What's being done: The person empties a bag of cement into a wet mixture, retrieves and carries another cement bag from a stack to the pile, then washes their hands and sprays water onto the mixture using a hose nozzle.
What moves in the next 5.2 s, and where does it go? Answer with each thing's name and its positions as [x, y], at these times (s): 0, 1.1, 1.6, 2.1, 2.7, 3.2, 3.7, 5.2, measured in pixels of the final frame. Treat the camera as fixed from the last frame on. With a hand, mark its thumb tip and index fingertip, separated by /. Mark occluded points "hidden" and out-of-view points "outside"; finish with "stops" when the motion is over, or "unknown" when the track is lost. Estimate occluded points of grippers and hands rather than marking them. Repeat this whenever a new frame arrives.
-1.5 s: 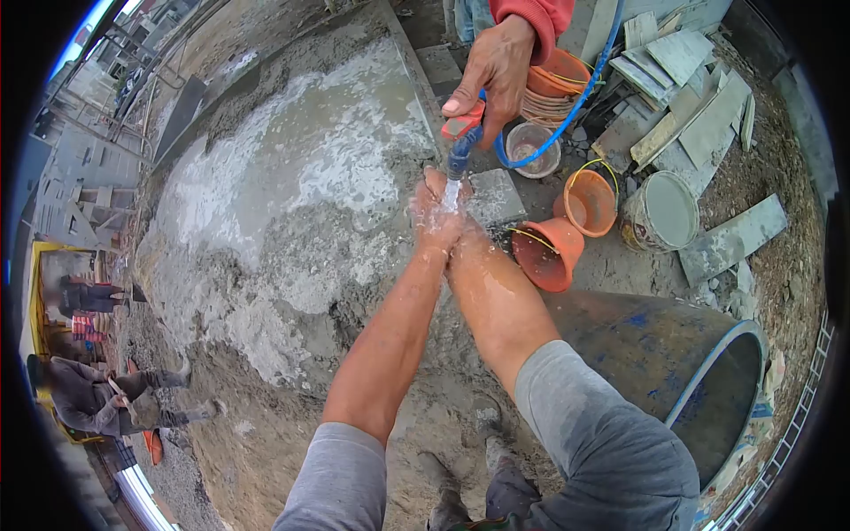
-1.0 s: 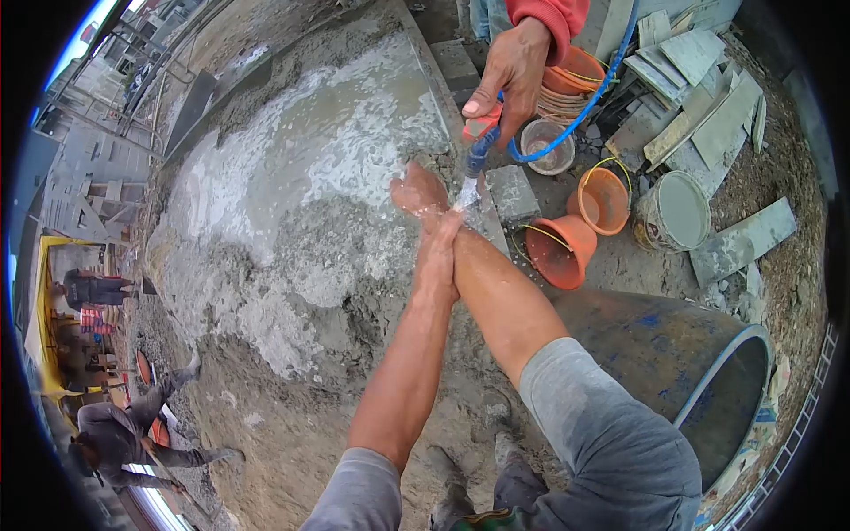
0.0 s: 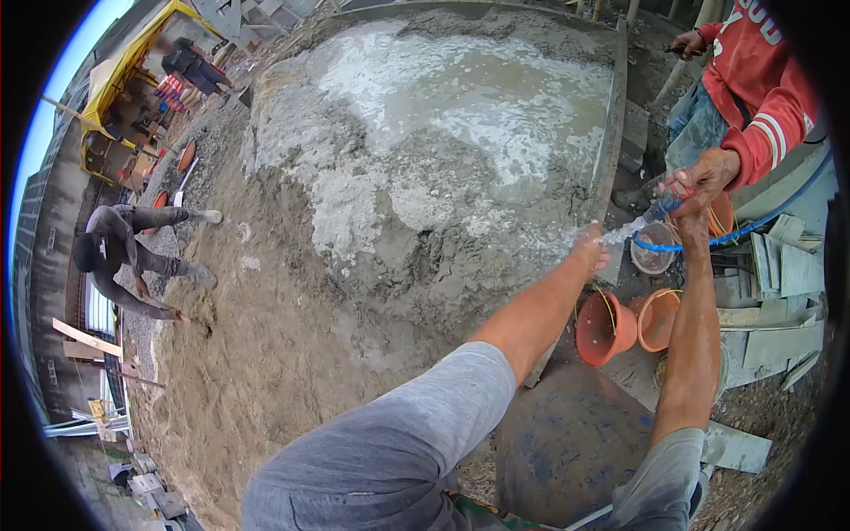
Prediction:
blue hose with red-handled nozzle: [663, 207] [458, 233] [387, 307] [351, 257] [344, 257] [326, 293] [344, 293] [352, 353]
left hand: [595, 220]/[602, 236] [498, 247]/[496, 240] [420, 334]/[405, 338] [393, 286]/[387, 291] [393, 297]/[403, 279] [368, 238]/[382, 245] [332, 278]/[345, 283] [325, 297]/[347, 307]
right hand: [669, 195]/[668, 180] [485, 286]/[495, 271] [412, 245]/[410, 254] [368, 211]/[377, 210] [355, 270]/[366, 240] [343, 307]/[340, 282] [359, 312]/[361, 289] [334, 336]/[338, 313]

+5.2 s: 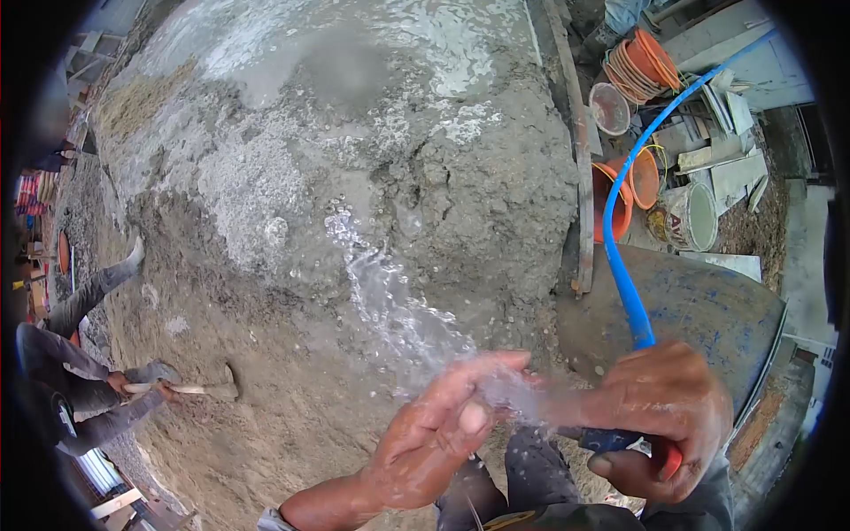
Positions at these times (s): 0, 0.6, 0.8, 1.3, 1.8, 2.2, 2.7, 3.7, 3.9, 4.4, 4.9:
blue hose with red-handled nozzle: [615, 438] [507, 385] [496, 331] [573, 260] [548, 328] [560, 278] [643, 265] [474, 387] [336, 377] [56, 228] [200, 228]
left hand: [476, 393]/[510, 366] [457, 385]/[455, 382] [470, 483]/[485, 455] outside [510, 253]/[526, 246] [533, 291]/[572, 296] [618, 274]/[631, 294] [331, 218]/[372, 211] [341, 315]/[355, 312] [330, 435]/[338, 433] [350, 458]/[364, 459]
right hand: [607, 451]/[570, 406] [516, 401]/[499, 367] [501, 343]/[501, 319] [560, 274]/[567, 246] [529, 341]/[549, 303] [638, 175]/[571, 195] [478, 49]/[486, 62] [460, 439]/[441, 347] [341, 413]/[310, 350] [65, 262]/[51, 208] [209, 247]/[198, 216]

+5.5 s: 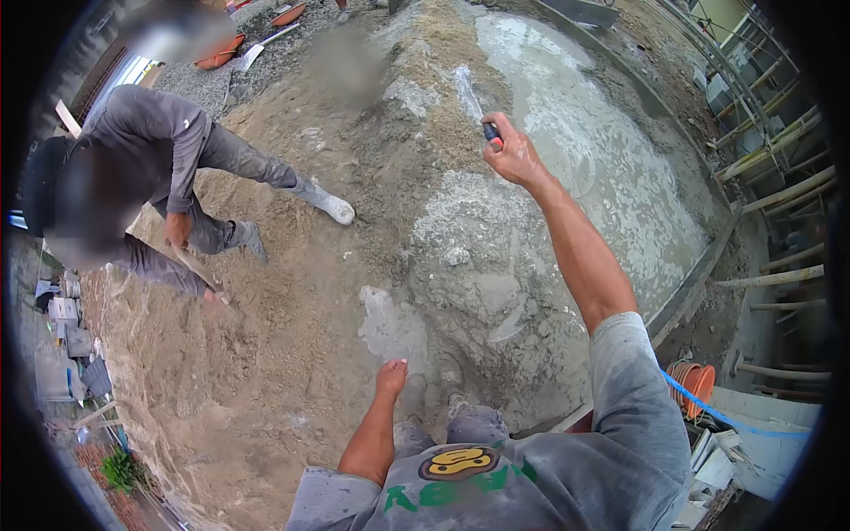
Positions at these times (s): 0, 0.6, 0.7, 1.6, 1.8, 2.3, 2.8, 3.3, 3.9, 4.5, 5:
blue hose with red-handled nozzle: [491, 134] [521, 78] [529, 69] [542, 101] [557, 104] [538, 184] [590, 206] [606, 241] [600, 272] [589, 160] [572, 59]
left hand: [404, 361]/[407, 366] [387, 379]/[390, 385] [394, 368]/[396, 374] [381, 385]/[383, 392] [381, 379]/[384, 385] [346, 403]/[349, 407] [333, 404]/[335, 407] [329, 408]/[330, 410] [329, 411]/[331, 416] [342, 403]/[343, 407] [356, 396]/[359, 401]
right hand: [492, 146]/[490, 123] [517, 89]/[517, 66] [524, 80]/[525, 58] [534, 115]/[535, 94] [545, 116]/[552, 94] [535, 196]/[537, 179] [580, 227]/[586, 200] [591, 260]/[604, 229] [589, 289]/[596, 264] [576, 176]/[587, 146] [562, 70]/[574, 40]

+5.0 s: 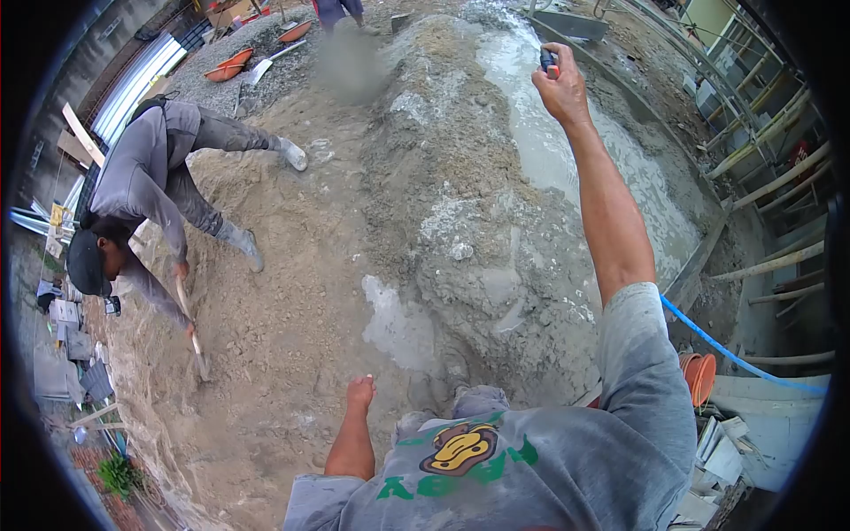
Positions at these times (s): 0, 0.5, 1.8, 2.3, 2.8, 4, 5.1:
blue hose with red-handled nozzle: [549, 62] [552, 102] [529, 118] [512, 109] [489, 157] [508, 289] [591, 362]
left hand: [370, 375]/[373, 381] [384, 366]/[387, 372] [374, 374]/[376, 381] [368, 377]/[370, 383] [363, 379]/[366, 387] [362, 374]/[362, 381] [347, 374]/[347, 378]
right hand: [542, 71]/[549, 49] [548, 109]/[552, 88] [525, 129]/[528, 102] [507, 118]/[512, 91] [489, 167]/[488, 142] [507, 301]/[511, 278] [585, 367]/[594, 357]

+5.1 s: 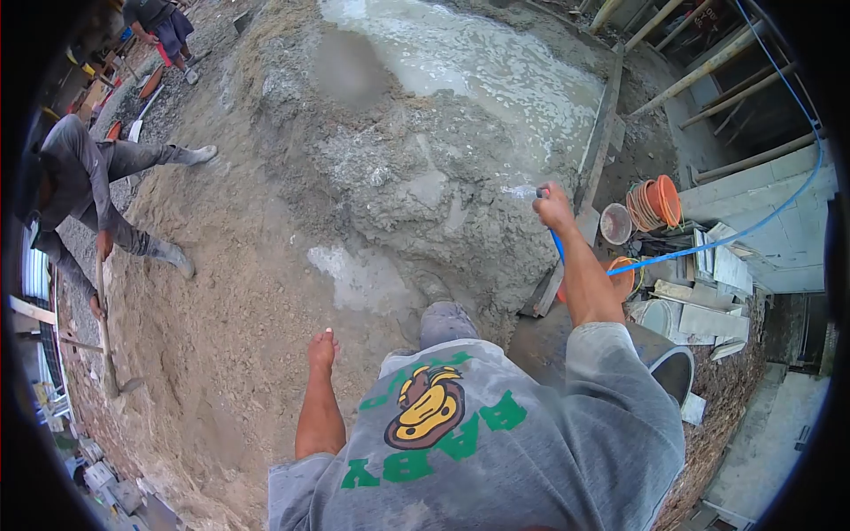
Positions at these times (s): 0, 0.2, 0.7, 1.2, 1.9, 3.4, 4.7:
blue hose with red-handled nozzle: [542, 194] [507, 159] [406, 57] [380, 21] [343, 3] outside outside
left hand: [329, 330]/[332, 335] [327, 333]/[330, 338] [324, 321]/[330, 329] [330, 275]/[335, 282] [333, 278]/[339, 286] [333, 290]/[343, 300] [335, 281]/[343, 290]
right hand: [539, 200]/[543, 189] [501, 171]/[504, 155] [401, 68]/[406, 55] [376, 31]/[378, 22] [340, 11]/[343, 3] outside outside

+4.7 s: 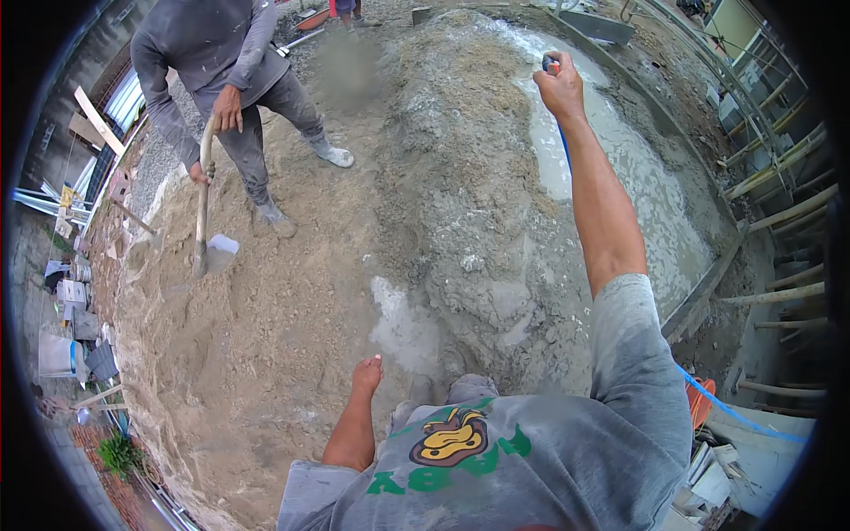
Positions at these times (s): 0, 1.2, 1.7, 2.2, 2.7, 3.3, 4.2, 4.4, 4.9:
blue hose with red-handled nozzle: [549, 64] [573, 44] [535, 64] [524, 92] [557, 119] [561, 125] [582, 121] [581, 119] [583, 105]
left hand: [378, 356]/[381, 367] [375, 363]/[377, 372] [363, 376]/[365, 387] [355, 380]/[357, 389] [352, 385]/[354, 394] [355, 382]/[356, 392] [358, 385]/[360, 395] stops
right hand: [542, 71]/[553, 57] [560, 51]/[571, 38] [525, 76]/[532, 56] [513, 109]/[520, 83] [542, 132]/[554, 112] [544, 132]/[562, 115] [570, 132]/[580, 112] [565, 127]/[579, 111] [569, 119]/[581, 100]

